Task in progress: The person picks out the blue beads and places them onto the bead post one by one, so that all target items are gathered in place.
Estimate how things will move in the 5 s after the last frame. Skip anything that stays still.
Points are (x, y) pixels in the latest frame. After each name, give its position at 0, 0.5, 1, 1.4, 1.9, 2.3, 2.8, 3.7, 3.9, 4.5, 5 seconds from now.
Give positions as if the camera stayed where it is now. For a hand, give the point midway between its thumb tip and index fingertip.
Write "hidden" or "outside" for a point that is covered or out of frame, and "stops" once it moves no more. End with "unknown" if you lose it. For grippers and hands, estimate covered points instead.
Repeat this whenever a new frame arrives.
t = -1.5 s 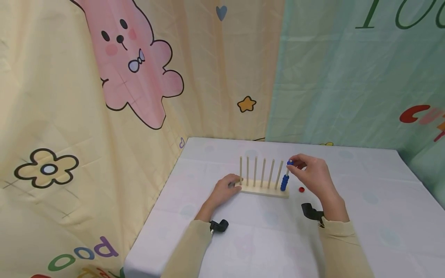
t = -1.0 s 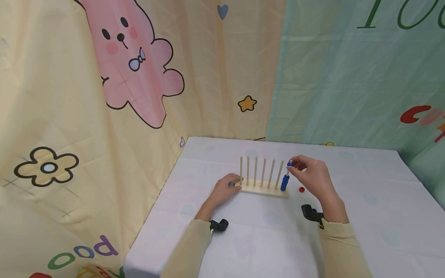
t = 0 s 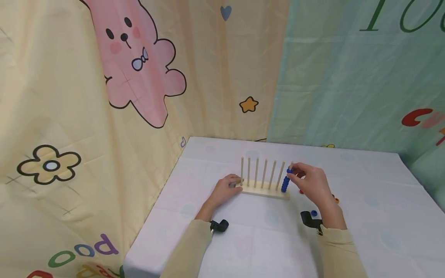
right hand: (289, 173) (288, 175) (288, 176) (287, 177) (288, 177) (293, 181) (302, 192) (312, 212) (313, 214) stops

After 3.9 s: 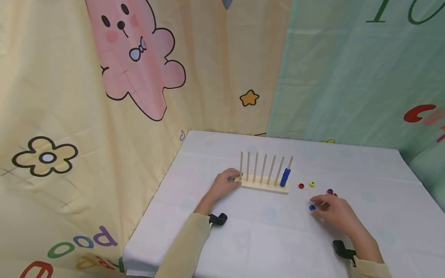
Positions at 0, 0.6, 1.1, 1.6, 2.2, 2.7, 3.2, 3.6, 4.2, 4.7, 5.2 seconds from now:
blue bead: (312, 208) (313, 207) (313, 206) (317, 204) (317, 201) (315, 196) (312, 191) (311, 187) (308, 180) (305, 175) (303, 170)
right hand: (311, 209) (311, 210) (312, 211) (315, 208) (315, 204) (312, 200) (310, 194) (309, 190) (306, 184) (303, 179) (301, 173)

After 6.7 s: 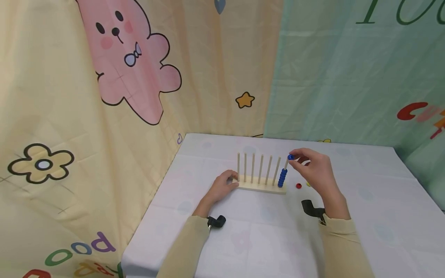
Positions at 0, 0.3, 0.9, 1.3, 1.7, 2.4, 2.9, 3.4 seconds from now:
blue bead: (291, 157) (289, 157) (288, 157) (287, 157) (287, 159) (287, 162) (286, 164) (285, 167)
right hand: (289, 159) (288, 159) (287, 159) (286, 160) (286, 161) (286, 164) (285, 166) (285, 169)

